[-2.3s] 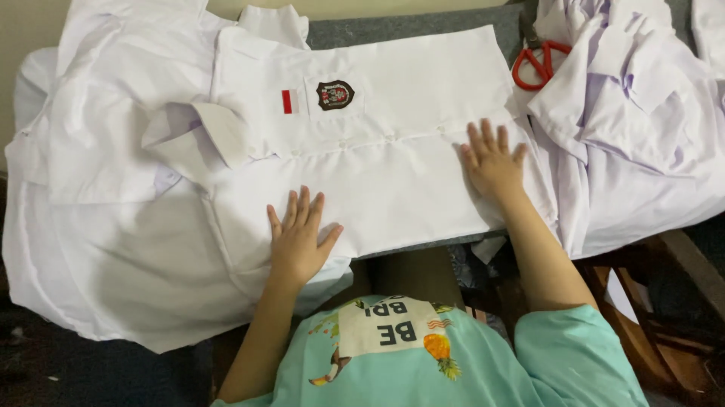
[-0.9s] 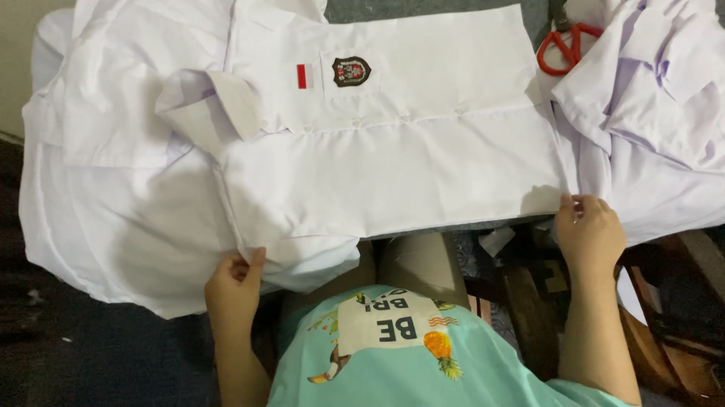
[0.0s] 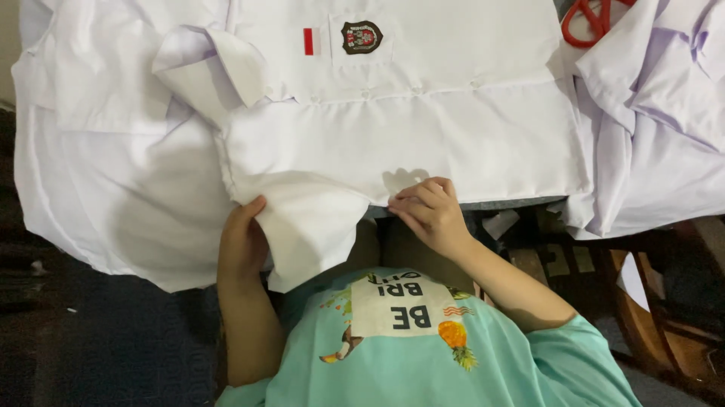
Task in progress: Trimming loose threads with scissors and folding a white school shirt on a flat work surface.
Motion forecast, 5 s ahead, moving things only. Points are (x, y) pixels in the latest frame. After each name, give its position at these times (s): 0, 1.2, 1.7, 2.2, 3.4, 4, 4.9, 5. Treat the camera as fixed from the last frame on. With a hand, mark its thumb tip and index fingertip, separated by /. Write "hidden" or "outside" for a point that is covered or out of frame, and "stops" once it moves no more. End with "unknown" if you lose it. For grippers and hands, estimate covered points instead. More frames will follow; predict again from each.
white school shirt with badge: (383, 99) (398, 90) (395, 154) (402, 70) (393, 83) (406, 79) stops
left hand: (261, 191)/(275, 185) (222, 169)/(240, 163) (139, 286)/(136, 282) outside (248, 158)/(222, 183) (282, 139)/(275, 108) (283, 222)/(280, 240) (294, 244)/(288, 253)
right hand: (395, 211)/(395, 207) (637, 129)/(625, 136) outside outside (581, 128)/(592, 142) (598, 141)/(597, 158) (596, 163)/(589, 176) (592, 166)/(586, 173)

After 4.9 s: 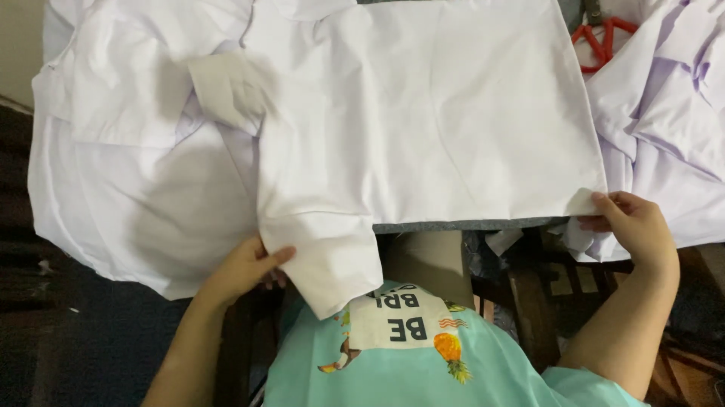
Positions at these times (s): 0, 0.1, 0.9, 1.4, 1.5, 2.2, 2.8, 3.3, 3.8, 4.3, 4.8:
white school shirt with badge: (408, 115) (407, 116) (385, 116) (386, 119) (389, 123) (386, 124) (380, 113) (378, 116) (386, 111) (393, 110) (398, 107)
left hand: (286, 246)/(282, 263) (296, 268)/(290, 275) (183, 101)/(159, 91) (238, 125)/(236, 137) (241, 138)/(231, 137) (292, 5)/(261, 1) outside outside (327, 8)/outside (354, 27)/(349, 13) (360, 38)/(342, 18)
right hand: (597, 198)/(590, 210) (593, 200)/(588, 206) (585, 193)/(587, 203) (580, 169)/(591, 180) (588, 171)/(595, 183) (548, 18)/(561, 9) outside outside/(568, 5) outside/(570, 2) (419, 36)/(427, 9) (477, 74)/(488, 51)

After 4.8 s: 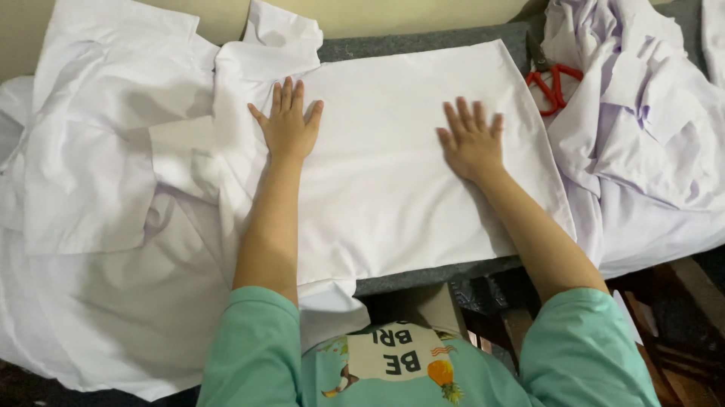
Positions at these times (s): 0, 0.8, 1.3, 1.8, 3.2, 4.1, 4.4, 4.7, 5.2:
left hand: (320, 103)/(300, 84) (389, 164)/(381, 133) (389, 163)/(382, 133) (389, 162)/(381, 132) stops
right hand: (438, 128)/(444, 104) (491, 141)/(494, 134) (517, 139)/(516, 137) (460, 82)/(460, 87) (463, 54)/(458, 57) (450, 114)/(452, 110) (445, 120)/(449, 117) (446, 40)/(446, 47) (440, 87)/(433, 88)

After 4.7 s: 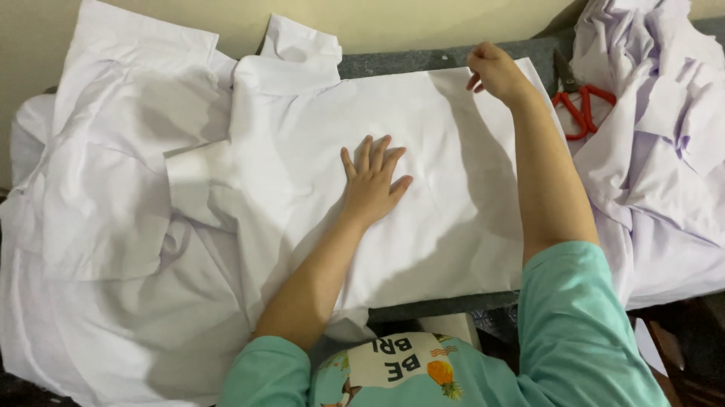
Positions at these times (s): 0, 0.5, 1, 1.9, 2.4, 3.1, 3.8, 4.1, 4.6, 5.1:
left hand: (408, 179)/(401, 151) (408, 178)/(401, 151) (410, 181)/(401, 153) (408, 176)/(399, 150) (410, 176)/(402, 149) (364, 150)/(346, 125) (364, 150)/(346, 127) (365, 151)/(346, 128) (447, 261)/(444, 226) (436, 279)/(429, 240)
right hand: (470, 58)/(470, 66) (462, 106)/(455, 108) (476, 127)/(476, 121) (400, 44)/(400, 37) (397, 46)/(394, 44) (486, 156)/(487, 132) (501, 192)/(511, 164) (563, 182)/(581, 166) (446, 248)/(443, 210) (572, 213)/(592, 203)

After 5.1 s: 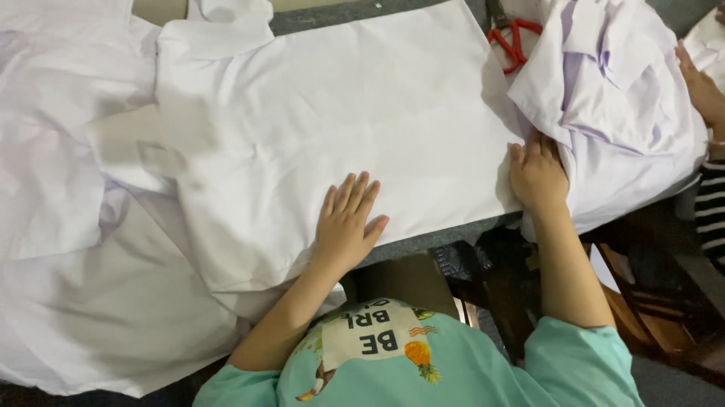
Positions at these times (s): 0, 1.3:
left hand: (387, 221)/(376, 184) (315, 99)/(289, 75)
right hand: (510, 142)/(531, 132) (336, 108)/(330, 80)

